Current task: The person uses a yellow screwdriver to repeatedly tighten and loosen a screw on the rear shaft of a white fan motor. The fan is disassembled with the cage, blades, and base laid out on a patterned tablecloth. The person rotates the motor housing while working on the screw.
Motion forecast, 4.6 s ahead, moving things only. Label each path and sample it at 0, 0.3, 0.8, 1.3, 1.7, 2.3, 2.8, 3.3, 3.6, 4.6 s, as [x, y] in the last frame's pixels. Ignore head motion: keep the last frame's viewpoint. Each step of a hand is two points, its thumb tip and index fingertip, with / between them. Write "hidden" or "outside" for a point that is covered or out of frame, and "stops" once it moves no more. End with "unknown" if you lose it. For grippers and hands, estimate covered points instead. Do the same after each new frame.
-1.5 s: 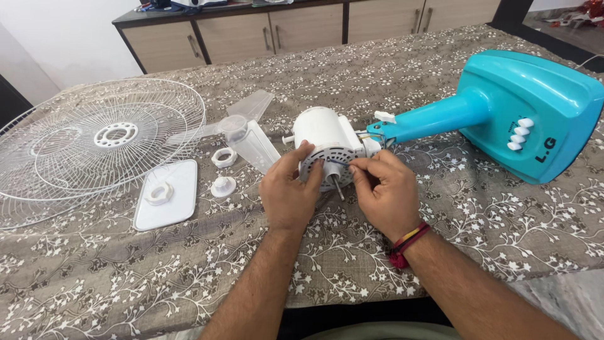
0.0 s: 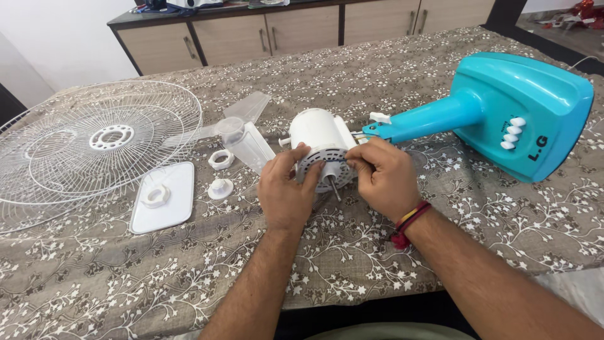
small blue screwdriver: [340, 161] [341, 168] [348, 182] [348, 182] [349, 182] [349, 181] [352, 185] [354, 189] [351, 189] [350, 191]
left hand: [319, 164]/[306, 151] [320, 164]/[304, 152] [325, 169]/[306, 147] [327, 172]/[312, 143] [328, 172]/[313, 144] [328, 174]/[312, 144] [328, 172]/[312, 145] [326, 170]/[310, 142] stops
right hand: [356, 160]/[351, 157] [352, 175]/[352, 170] [350, 188]/[348, 191] [348, 187]/[344, 188] [349, 185]/[345, 188] [354, 181]/[353, 184] [346, 188]/[349, 190] [355, 186]/[353, 188] [354, 179]/[351, 177] [352, 181]/[348, 182]

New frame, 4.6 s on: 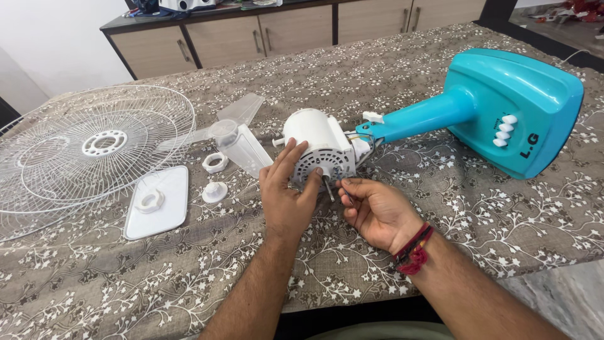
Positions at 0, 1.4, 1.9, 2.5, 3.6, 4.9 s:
small blue screwdriver: [345, 193] [342, 180] [347, 200] [340, 192] hidden [343, 200]
left hand: [318, 175]/[305, 146] [318, 175]/[306, 147] [316, 168]/[308, 146] [322, 181]/[320, 172] [330, 186]/[332, 175] [327, 183]/[330, 176]

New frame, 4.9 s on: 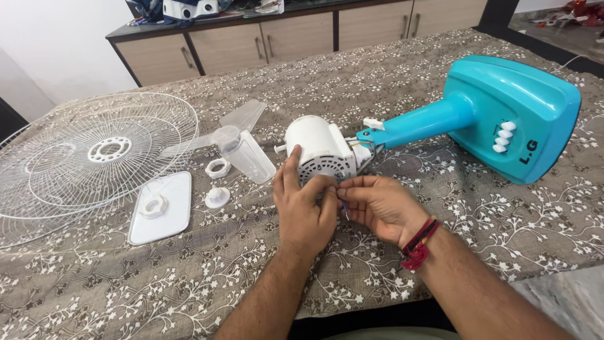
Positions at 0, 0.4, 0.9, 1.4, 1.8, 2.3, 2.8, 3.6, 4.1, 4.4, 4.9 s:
small blue screwdriver: [344, 205] [340, 192] [340, 193] [340, 194] [341, 195] [344, 212] [347, 195] [342, 193] [340, 189] [345, 191] [346, 186]
left hand: [328, 189]/[331, 182] [327, 189]/[325, 179] [327, 188]/[331, 180] [327, 189]/[331, 180] [331, 188]/[333, 180] [333, 189]/[328, 184] [324, 187]/[316, 161] [330, 192]/[310, 153] [332, 193]/[315, 156] [333, 190]/[330, 169] [333, 186]/[290, 150]
right hand: [346, 190]/[343, 186] [349, 190]/[345, 185] [346, 192]/[348, 185] [345, 191]/[344, 184] [349, 192]/[342, 186] [341, 199]/[337, 199] [351, 202]/[354, 205] [344, 197]/[346, 201] [344, 197]/[352, 200] [347, 194]/[353, 195] [352, 183]/[346, 187]

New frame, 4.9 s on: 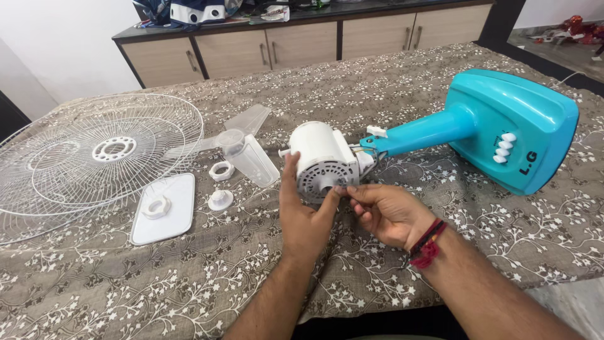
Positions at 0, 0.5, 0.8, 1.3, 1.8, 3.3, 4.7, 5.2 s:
small blue screwdriver: [347, 192] [345, 190] [341, 187] [342, 195] [344, 197] [344, 185] [346, 204] [344, 202]
left hand: [336, 191]/[294, 155] [333, 203]/[300, 159] [331, 202]/[298, 156] [329, 195]/[300, 156] stops
right hand: [354, 189]/[347, 193] [347, 193]/[350, 192] [341, 191]/[346, 194] [347, 193]/[342, 195] [348, 190]/[344, 191] [344, 188]/[347, 189] [348, 192]/[342, 191] [348, 192]/[341, 192]

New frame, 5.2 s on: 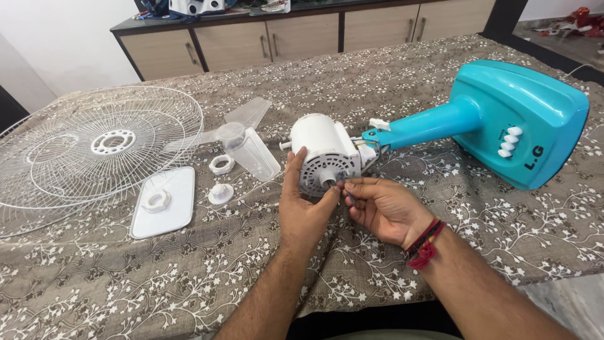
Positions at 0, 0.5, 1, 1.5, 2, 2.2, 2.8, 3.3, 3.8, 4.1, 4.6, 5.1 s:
small blue screwdriver: [347, 195] [348, 195] [347, 197] [346, 197] [346, 197] [347, 196] [350, 197] [349, 194] [347, 185] [360, 184] [382, 183] [407, 181]
yellow screwdriver: hidden hidden hidden hidden [237, 197] [237, 197] [237, 197] [237, 197] [237, 197] [237, 197] [275, 196] [317, 194]
left hand: [336, 189]/[302, 148] [336, 190]/[303, 149] [335, 190]/[302, 148] [335, 190]/[302, 148] [335, 190]/[302, 149] [335, 189]/[302, 147] [336, 190]/[302, 146] [336, 189]/[301, 147] [336, 192]/[302, 150] [303, 168]/[280, 148] [256, 195]/[257, 189] [311, 174]/[309, 170]
right hand: [351, 184]/[344, 184] [352, 185]/[345, 184] [349, 186]/[344, 185] [348, 185]/[344, 185] [348, 186]/[343, 185] [350, 186]/[344, 183] [353, 185]/[349, 183] [351, 183]/[347, 182] [345, 192]/[344, 186] [395, 182]/[389, 175] [378, 177]/[378, 172] [339, 200]/[336, 184]

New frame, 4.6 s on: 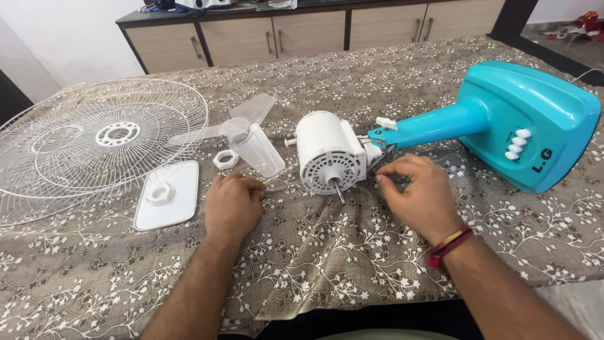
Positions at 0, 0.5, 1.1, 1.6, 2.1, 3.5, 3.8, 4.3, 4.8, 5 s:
small blue screwdriver: [387, 186] [412, 185] stops
yellow screwdriver: [281, 196] [323, 195] [340, 200] [364, 197] [362, 197] [364, 203] [364, 197] [368, 204] stops
left hand: [261, 194]/[262, 189] [316, 175]/[314, 171] [337, 175]/[325, 179] [339, 190]/[309, 148] [341, 192]/[310, 147] [353, 205]/[305, 152] [348, 206]/[306, 152] [345, 200]/[304, 152] stops
right hand: [384, 180]/[384, 175] [344, 202]/[342, 186] [347, 217]/[344, 205] [379, 210]/[366, 192] [376, 212]/[365, 194] [365, 195]/[358, 202] [359, 198]/[366, 199] [359, 193]/[360, 200] [357, 192]/[353, 200] [356, 193]/[354, 200]

